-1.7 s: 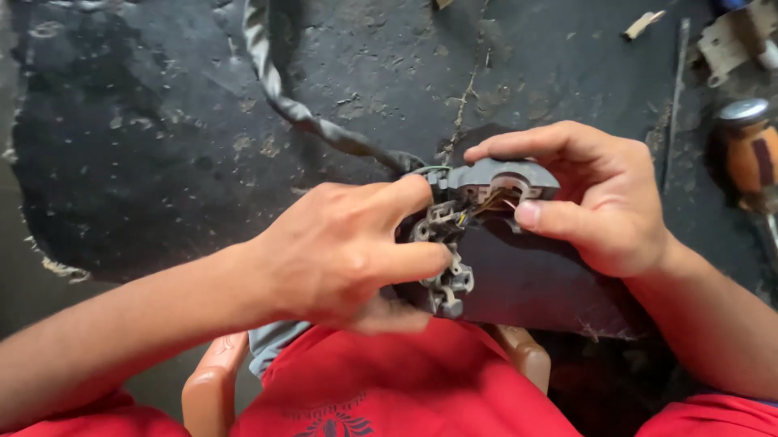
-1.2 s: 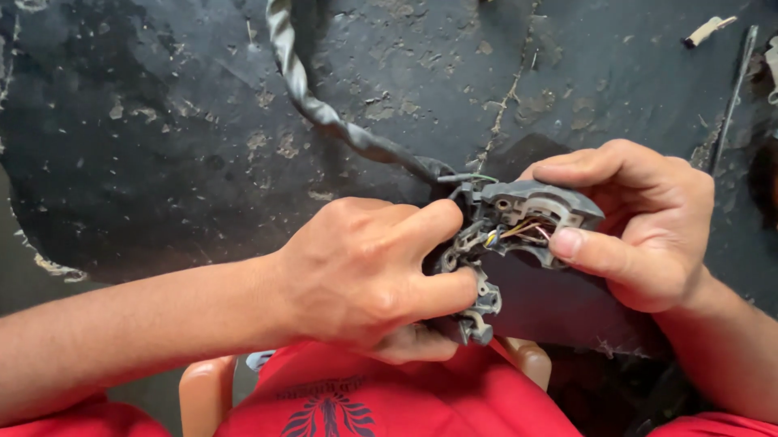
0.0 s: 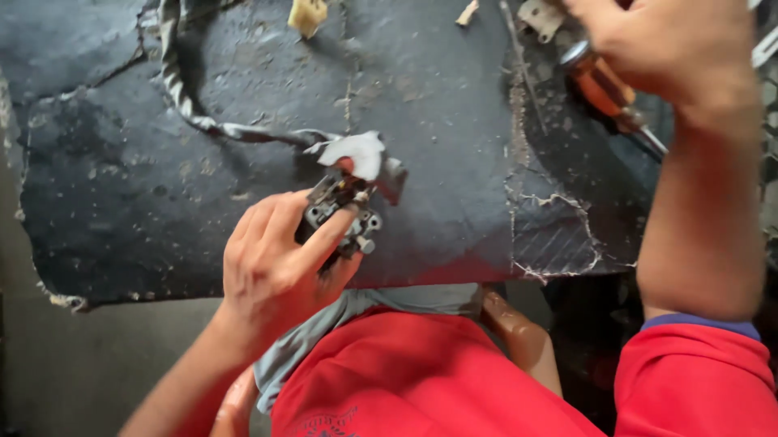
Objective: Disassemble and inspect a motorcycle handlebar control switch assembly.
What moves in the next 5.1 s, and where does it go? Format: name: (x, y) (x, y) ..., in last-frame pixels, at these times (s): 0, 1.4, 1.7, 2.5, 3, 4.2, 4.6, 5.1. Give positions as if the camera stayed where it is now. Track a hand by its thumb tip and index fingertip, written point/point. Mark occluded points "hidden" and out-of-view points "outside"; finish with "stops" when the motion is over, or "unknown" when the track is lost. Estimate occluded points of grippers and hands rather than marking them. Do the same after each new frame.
grey handlebar switch assembly with cable: (350, 194) (336, 157) (333, 150) (327, 141) (343, 149) (338, 138) stops
metal tweezers: hidden (480, 163) (449, 145) (426, 167) (439, 193) (459, 196) (459, 185) (465, 193)
left hand: (352, 248)/(352, 207) (314, 224)/(315, 184) (310, 218)/(310, 183) (306, 201)/(308, 172) (318, 212)/(321, 178) (309, 185)/(313, 163) stops
right hand: outside/(607, 15) (405, 174)/(406, 164) (394, 159)/(402, 149) (379, 177)/(376, 153) (404, 201)/(401, 168) (447, 214)/(414, 177) (451, 196)/(421, 162) (441, 205)/(415, 169)

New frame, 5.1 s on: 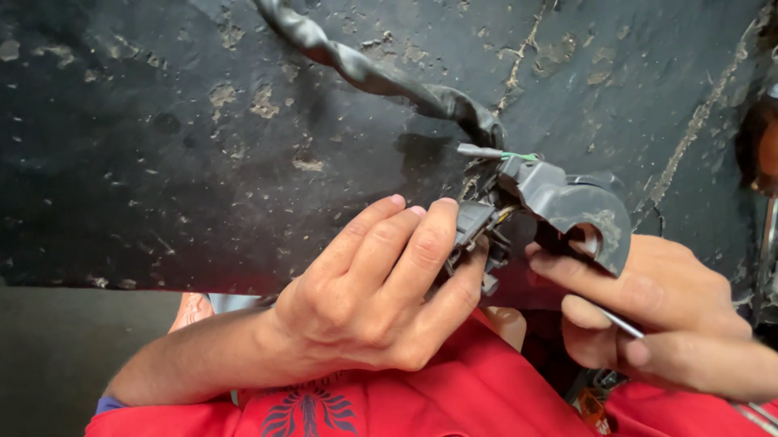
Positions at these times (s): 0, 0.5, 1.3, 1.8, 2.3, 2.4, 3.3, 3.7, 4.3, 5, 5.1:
grey handlebar switch assembly with cable: (529, 218) (537, 219) (536, 220) (545, 223) (537, 226) (542, 229) (525, 237) (525, 241) (536, 213) stops
metal tweezers: (626, 325) (634, 311) (636, 314) (638, 301) (609, 288) (616, 295) (681, 147) hidden hidden (648, 169) (644, 168)
left hand: (464, 262)/(469, 230) (471, 271)/(475, 240) (461, 274)/(483, 252) (461, 278)/(496, 259) (463, 275)/(507, 251) (469, 280)/(507, 258) (475, 283)/(527, 271) (475, 287)/(522, 271) (486, 294)/(535, 258) (481, 280)/(534, 250) (484, 281)/(535, 251)
right hand: (568, 299)/(566, 254) (567, 287)/(644, 323) (571, 275)/(640, 312) (573, 279)/(646, 319) (569, 288)/(616, 319) (575, 292)/(623, 324) (620, 205)/(637, 211) (722, 160)/(725, 163) outside (739, 196)/(772, 172) (777, 159)/outside

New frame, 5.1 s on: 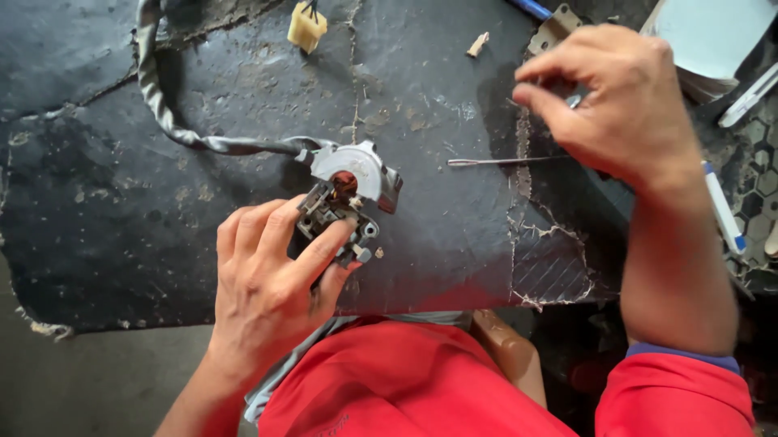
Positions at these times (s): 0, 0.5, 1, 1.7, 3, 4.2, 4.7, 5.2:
grey handlebar switch assembly with cable: (346, 198) (348, 196) (352, 195) (357, 194) (361, 188) (381, 182) (381, 174) (336, 145)
small metal clip: hidden (476, 57) (469, 61) (477, 111) (463, 121) hidden hidden (439, 172)
left hand: (342, 264)/(347, 222) (347, 263)/(333, 217) (344, 258)/(316, 217) (341, 258)/(312, 212) (343, 254)/(347, 211) (343, 218)/(346, 217) (350, 243)/(343, 205) (341, 230)/(316, 179)
right hand: (517, 103)/(525, 86) (493, 74)/(481, 65) (504, 90)/(486, 85) (478, 112)/(481, 98) (465, 132)/(452, 118) (411, 184)/(426, 171) (446, 201)/(437, 182) (451, 179)/(427, 154)

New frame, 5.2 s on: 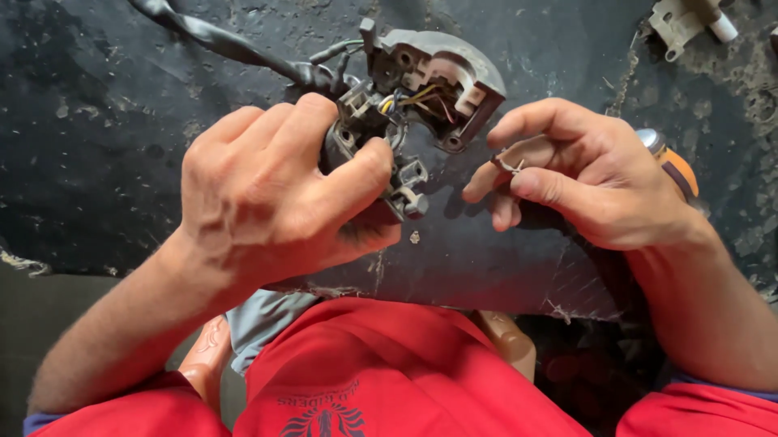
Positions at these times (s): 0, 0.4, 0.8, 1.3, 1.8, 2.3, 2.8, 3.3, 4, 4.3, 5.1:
grey handlebar switch assembly with cable: (407, 115) (406, 129) (396, 141) (384, 164) (372, 156) (385, 166) (404, 171) (386, 163) stops
small metal clip: (511, 165) (506, 175) (489, 170) (473, 177) (470, 177) (469, 187) (464, 185) (459, 183) (512, 131) (496, 134) hidden
left hand: (390, 220)/(377, 156) (386, 226)/(369, 170) (378, 233)/(388, 140) (396, 228)/(338, 152) (397, 233)/(321, 158) (398, 235)/(330, 172) (403, 243)/(354, 186) (406, 233)/(336, 181) (406, 227)/(338, 168) (405, 230)/(340, 173) (399, 231)/(310, 130)
right hand: (523, 176)/(500, 141) (520, 172)/(492, 168) (505, 167)/(491, 160) (496, 178)/(483, 167) (490, 172)/(476, 158) (489, 179)/(475, 169) (477, 183)/(470, 166) (480, 174)/(479, 161) (521, 134)/(531, 121) (510, 134)/(515, 117) (494, 141)/(488, 136)

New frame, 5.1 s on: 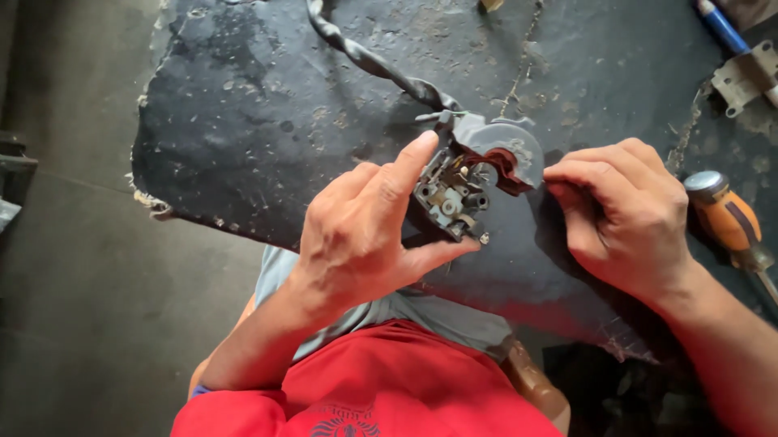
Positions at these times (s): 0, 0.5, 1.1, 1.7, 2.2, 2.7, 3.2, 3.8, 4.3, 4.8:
grey handlebar switch assembly with cable: (474, 176) (469, 169) (480, 172) (469, 190) (470, 184) (446, 227) (443, 233) (445, 235) (459, 226) (448, 233)
left hand: (464, 243)/(425, 133) (455, 230)/(425, 153) (448, 224)/(430, 154) (430, 212)/(434, 167) (448, 225)/(436, 174) (483, 271)/(431, 165) (484, 260)/(396, 197) (489, 255)/(435, 215) (508, 254)/(456, 225) (453, 289)/(409, 248)
right hand: (559, 181)/(556, 174) (558, 191)/(579, 166) (528, 189)/(538, 140) (463, 231)/(507, 182) (469, 226)/(517, 139) (442, 252)/(505, 209) (467, 244)/(467, 191) (465, 236)/(466, 185) (471, 237)/(479, 187) (488, 224)/(485, 198)

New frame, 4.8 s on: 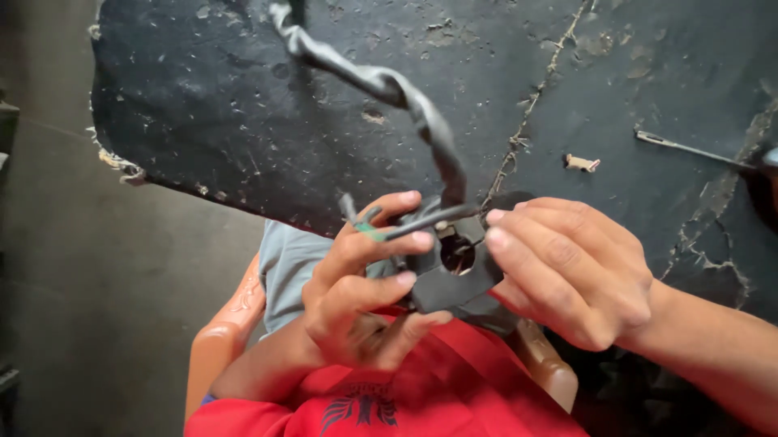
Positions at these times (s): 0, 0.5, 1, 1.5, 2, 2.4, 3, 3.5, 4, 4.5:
grey handlebar switch assembly with cable: (452, 257) (453, 267) (437, 243) (457, 189) (520, 297) (524, 321) (511, 346) (519, 343) (506, 329) (544, 291)
left hand: (450, 316)/(405, 277) (461, 312)/(433, 297) (437, 288)/(373, 222) (460, 137)/(435, 141) (509, 259)/(558, 229) (517, 322)/(568, 260) (490, 362)/(491, 243) (501, 326)/(488, 232) (522, 329)/(524, 269) (475, 344)/(534, 252)
right hand: (498, 248)/(499, 223) (486, 262)/(493, 232) (458, 278)/(523, 226) (479, 307)/(590, 278) (499, 330)/(608, 367) (509, 386)/(636, 435) (532, 366)/(594, 370) (486, 381)/(614, 414) (469, 401)/(612, 427) (535, 333)/(618, 292)

